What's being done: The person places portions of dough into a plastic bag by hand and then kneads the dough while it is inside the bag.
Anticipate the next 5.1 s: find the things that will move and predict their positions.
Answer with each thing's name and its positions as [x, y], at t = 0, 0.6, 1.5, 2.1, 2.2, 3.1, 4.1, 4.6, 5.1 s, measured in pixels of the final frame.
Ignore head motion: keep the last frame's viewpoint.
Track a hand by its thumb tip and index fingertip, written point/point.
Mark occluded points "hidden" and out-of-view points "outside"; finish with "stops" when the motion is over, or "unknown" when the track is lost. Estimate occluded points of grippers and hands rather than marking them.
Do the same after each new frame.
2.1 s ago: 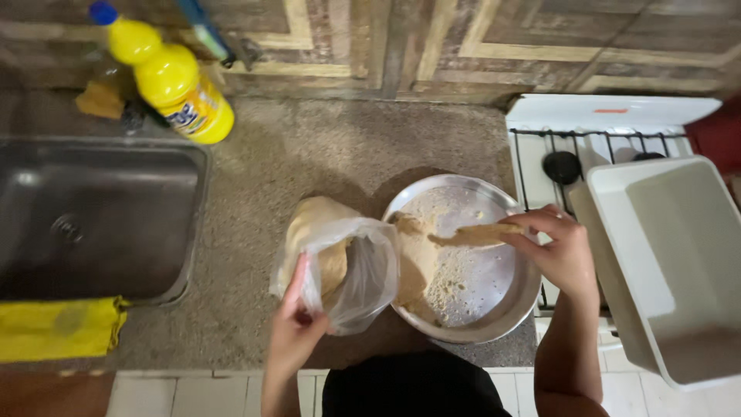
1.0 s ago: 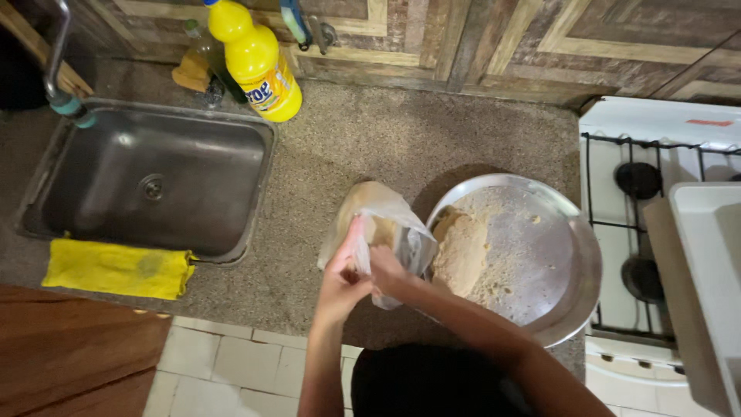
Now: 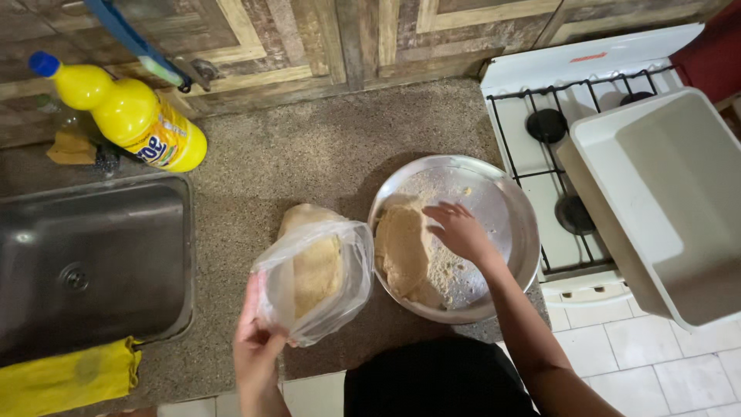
flat beige dough piece: [402, 248] [402, 245] [410, 249] [442, 210] [444, 207] [308, 257] [315, 274] stops
left hand: [293, 335]/[254, 283] [308, 345]/[271, 285] [305, 343]/[270, 290] [303, 344]/[268, 289] [302, 340]/[267, 288] [303, 322]/[255, 271] [303, 336]/[264, 284] [310, 338]/[269, 280] [311, 339]/[269, 282]
right hand: [430, 234]/[423, 219] [408, 229]/[408, 209] [422, 237]/[419, 233] [459, 211]/[460, 200] [463, 209]/[462, 200] [300, 303]/[299, 297] [407, 219]/[408, 207] [394, 230]/[397, 207] [399, 242]/[397, 230]

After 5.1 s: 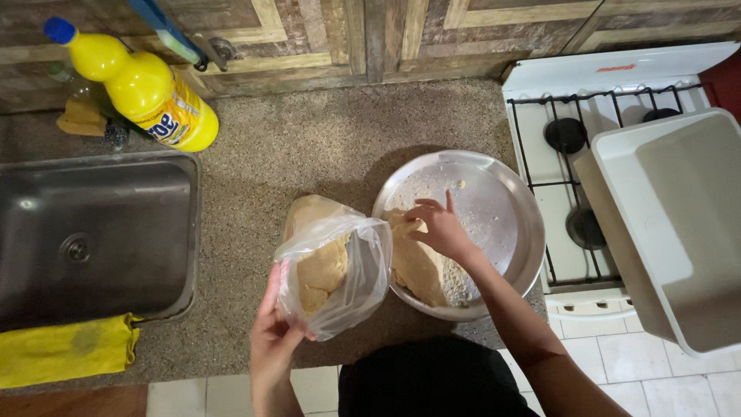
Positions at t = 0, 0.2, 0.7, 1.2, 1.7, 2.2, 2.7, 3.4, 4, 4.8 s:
flat beige dough piece: [415, 255] [418, 256] [423, 250] [448, 217] [462, 236] [326, 251] [323, 247] [325, 267] stops
flat beige dough piece: hidden hidden hidden [410, 245] [410, 245] [410, 245] [410, 245] [410, 245] [410, 245] [420, 260]
left hand: [314, 335]/[276, 273] [313, 333]/[277, 273] [314, 335]/[278, 274] [317, 333]/[282, 274] [325, 334]/[292, 269] [322, 311]/[284, 250] [320, 313]/[280, 258] [318, 329]/[282, 265] [315, 332]/[281, 268] [318, 333]/[283, 272]
right hand: [408, 242]/[407, 229] [406, 241]/[405, 236] [438, 225]/[436, 216] [482, 227]/[480, 215] [494, 239]/[490, 233] [353, 240]/[345, 233] [324, 304]/[333, 304] [413, 233]/[418, 206] [420, 227]/[425, 220] [450, 267]/[450, 258]

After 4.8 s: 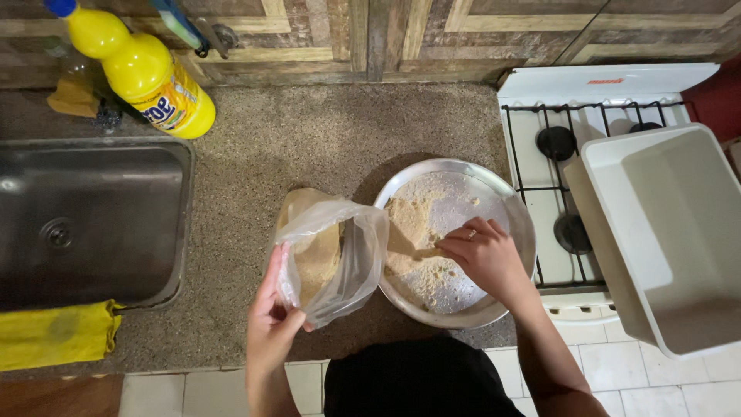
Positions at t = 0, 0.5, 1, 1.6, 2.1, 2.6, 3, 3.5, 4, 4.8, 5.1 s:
translucent plastic bag: [330, 257] [324, 260] [314, 259] [304, 257] [314, 256] [324, 255] [324, 256] [324, 257] [324, 258] [317, 258] [324, 264]
flat beige dough piece: [412, 247] [418, 248] [314, 265] [315, 250] [311, 259] [311, 259] [311, 259] [311, 259] [311, 259] [311, 259] hidden
flat beige dough piece: hidden [392, 250] [392, 250] [392, 250] [392, 250] [392, 250] [397, 250] [406, 250] [415, 240] [406, 239] [311, 241]
left hand: [307, 319]/[275, 255] [308, 330]/[278, 264] [315, 328]/[283, 262] [308, 320]/[274, 258] [305, 321]/[279, 253] [296, 322]/[272, 258] [295, 324]/[271, 259] [293, 326]/[269, 262] [296, 324]/[276, 264] [311, 321]/[270, 262] [310, 298]/[269, 238]
right hand: [441, 259]/[440, 251] [455, 241]/[451, 233] [344, 245]/[341, 239] [285, 297]/[302, 288] [407, 212]/[403, 201] [401, 231]/[403, 211] [391, 239]/[394, 232] [411, 235]/[412, 235] [433, 246]/[429, 236] [444, 232]/[441, 219] [336, 224]/[329, 215]

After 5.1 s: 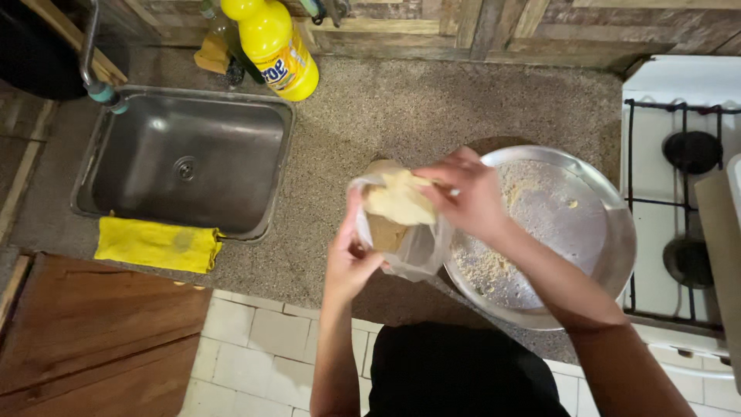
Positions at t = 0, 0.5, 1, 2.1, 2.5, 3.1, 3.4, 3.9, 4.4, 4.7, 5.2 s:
translucent plastic bag: [401, 229] [393, 214] [381, 221] [366, 208] [360, 219] [362, 216] [363, 216] [363, 216] [363, 225] [356, 225] [362, 221]
flat beige dough piece: [401, 199] [383, 220] [371, 235] hidden hidden hidden hidden hidden hidden hidden hidden
left hand: [384, 257]/[357, 193] [364, 275]/[352, 215] [284, 287]/[266, 253] [352, 234]/[354, 219] [409, 241]/[409, 220] [404, 230]/[396, 216] [385, 226]/[391, 232] [377, 220]/[387, 214] [374, 218]/[383, 195] [405, 231]/[403, 227] [377, 222]/[378, 215]
right hand: [423, 191]/[417, 181] [369, 260]/[370, 259] [520, 218]/[514, 230] [420, 162]/[418, 161] [395, 191]/[382, 206] [385, 201]/[367, 192] [380, 205]/[368, 202] [383, 244]/[379, 244] [376, 224]/[367, 225] [369, 216]/[359, 184] [397, 222]/[397, 196]

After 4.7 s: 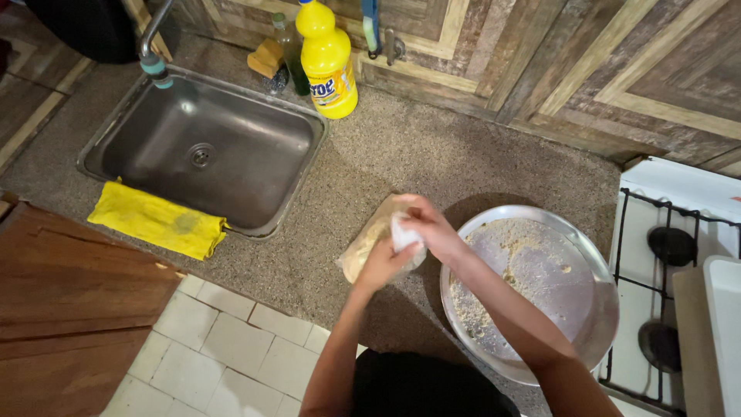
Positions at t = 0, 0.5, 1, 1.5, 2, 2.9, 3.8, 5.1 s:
left hand: [422, 257]/[420, 253] [395, 244]/[395, 238] [408, 261]/[416, 256] [419, 278]/[419, 271] [414, 276]/[414, 267] [414, 272]/[419, 259] [399, 288]/[398, 288] [395, 256]/[402, 259]
right hand: [398, 234]/[394, 203] [419, 246]/[423, 222] [413, 261]/[424, 223] [408, 261]/[410, 237] [395, 268]/[399, 247] [400, 258]/[399, 253] [425, 245]/[424, 255] [427, 266]/[429, 262]

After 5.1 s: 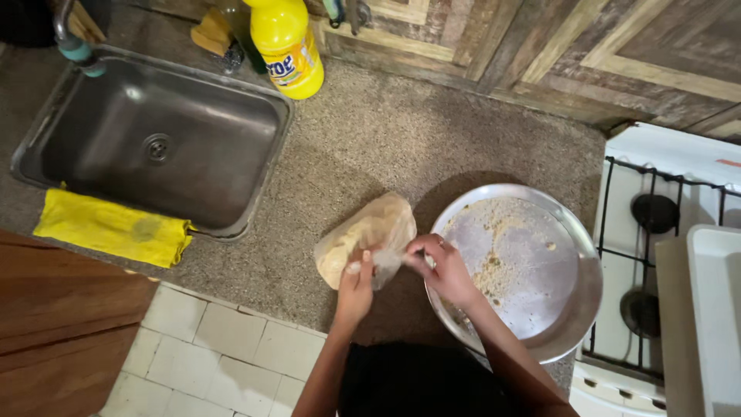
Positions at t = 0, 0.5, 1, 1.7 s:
left hand: [372, 258]/[380, 258] [376, 264]/[383, 274] [393, 281]/[394, 276] [376, 276]/[372, 280]
right hand: [407, 266]/[408, 261] [394, 277]/[403, 279] [388, 282]/[378, 250] [378, 274]/[382, 267]

